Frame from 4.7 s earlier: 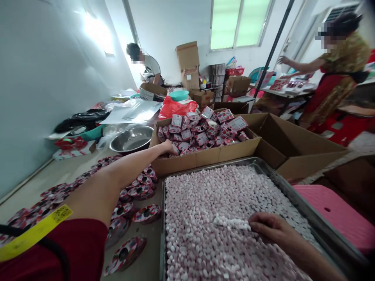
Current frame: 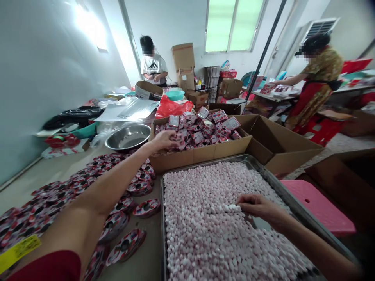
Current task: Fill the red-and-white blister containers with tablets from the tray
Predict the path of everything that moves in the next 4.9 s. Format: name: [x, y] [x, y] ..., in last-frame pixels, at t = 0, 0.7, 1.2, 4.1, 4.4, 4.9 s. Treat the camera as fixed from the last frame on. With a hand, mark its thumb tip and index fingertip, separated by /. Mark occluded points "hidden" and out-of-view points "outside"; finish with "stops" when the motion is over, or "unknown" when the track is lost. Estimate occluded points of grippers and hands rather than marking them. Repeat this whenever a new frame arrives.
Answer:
narrow metal scoop: [226, 208] [227, 214] [272, 206] hidden [223, 193] [213, 191]
red-and-white blister container: hidden [206, 220] [201, 207] hidden hidden hidden
red-and-white blister container: hidden hidden hidden hidden [167, 133] [181, 200]
right hand: [237, 205]/[238, 211] [243, 211]/[246, 212] [291, 206]/[292, 209] unknown

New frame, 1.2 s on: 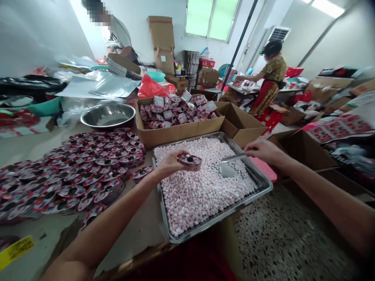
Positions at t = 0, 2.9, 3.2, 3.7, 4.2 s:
narrow metal scoop: [234, 158] hidden [204, 154] [198, 149] [187, 155]
red-and-white blister container: hidden hidden [156, 110] [174, 160] [170, 165]
left hand: [195, 172]/[191, 159] [162, 127]/[160, 124] [158, 113]/[156, 111] [178, 151]/[180, 152] [182, 154]/[180, 161]

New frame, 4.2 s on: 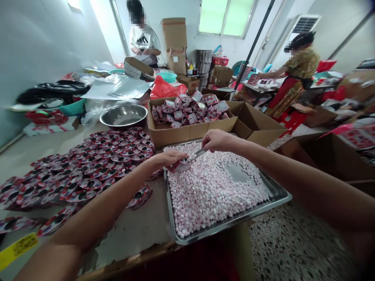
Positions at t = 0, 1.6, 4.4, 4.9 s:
narrow metal scoop: [196, 155] [228, 151] hidden hidden
red-and-white blister container: [179, 165] [207, 155] hidden hidden
left hand: [190, 154]/[189, 161] [215, 161]/[212, 154] [153, 123]/[156, 117] [166, 110]/[156, 108]
right hand: [206, 150]/[204, 151] [242, 150]/[241, 150] unknown

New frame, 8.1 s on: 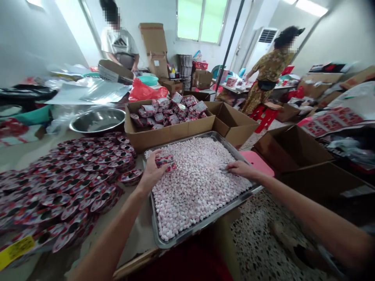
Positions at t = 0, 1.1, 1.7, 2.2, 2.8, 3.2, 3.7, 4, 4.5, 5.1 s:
narrow metal scoop: hidden [203, 149] [217, 166] [201, 156] [205, 146] [228, 168] [225, 172] [211, 173] [208, 170] [205, 164]
red-and-white blister container: [165, 161] [182, 163] [183, 157] [177, 162] [183, 166] [163, 168] [169, 170] [124, 203] [129, 195] [129, 195]
left hand: [169, 163]/[163, 153] [188, 172]/[184, 158] [188, 163]/[181, 153] [185, 167]/[178, 156] [188, 173]/[179, 162] [171, 174]/[162, 165] [173, 175]/[162, 167] [136, 200]/[123, 195] [160, 125]/[157, 123] [166, 114]/[166, 110]

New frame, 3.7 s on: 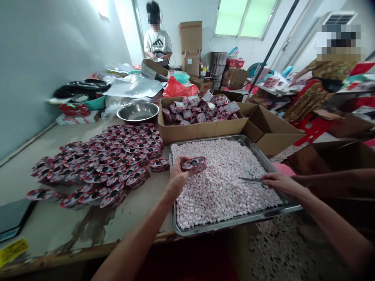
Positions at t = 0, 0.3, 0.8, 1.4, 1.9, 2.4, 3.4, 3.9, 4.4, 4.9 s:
narrow metal scoop: [251, 180] [235, 178] [232, 174] [230, 167] [228, 163] [218, 158] [235, 164] [221, 157] [222, 155] [256, 163]
red-and-white blister container: [194, 165] [151, 183] [153, 180] stops
red-and-white blister container: hidden hidden hidden [197, 110] [200, 151] [198, 151] [193, 150] [197, 158] [201, 164] [203, 158]
left hand: [198, 170]/[188, 160] [163, 184]/[153, 177] [192, 121]/[189, 119] [197, 111]/[197, 107] [196, 147]/[196, 147] unknown
right hand: [263, 183]/[261, 185] [235, 177]/[235, 179] [245, 178]/[244, 181] [243, 171]/[240, 175] [245, 169]/[243, 169] [233, 162]/[231, 164] [240, 167]/[236, 168] [236, 159]/[236, 161] [238, 148]/[232, 152] [272, 171]/[268, 169]

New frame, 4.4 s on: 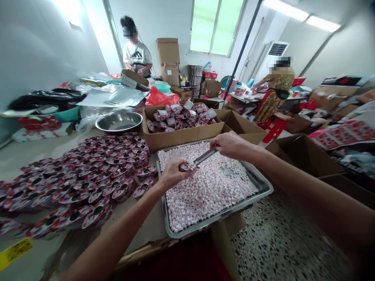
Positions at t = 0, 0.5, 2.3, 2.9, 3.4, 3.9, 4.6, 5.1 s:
narrow metal scoop: [205, 156] [234, 161] hidden [248, 176] [215, 173] [211, 151] [233, 160] [204, 160]
red-and-white blister container: [188, 167] [189, 162] [116, 206] [122, 201] stops
red-and-white blister container: hidden hidden hidden [171, 122] [172, 112] [190, 153] [190, 157] [177, 156]
left hand: [194, 174]/[191, 166] [196, 165]/[192, 157] [123, 210]/[125, 197] [177, 122]/[171, 123] [175, 114]/[171, 111] [196, 160]/[194, 151] [194, 162]/[191, 154] [182, 162]/[178, 152]
right hand: [217, 148]/[213, 152] [246, 165]/[243, 164] unknown

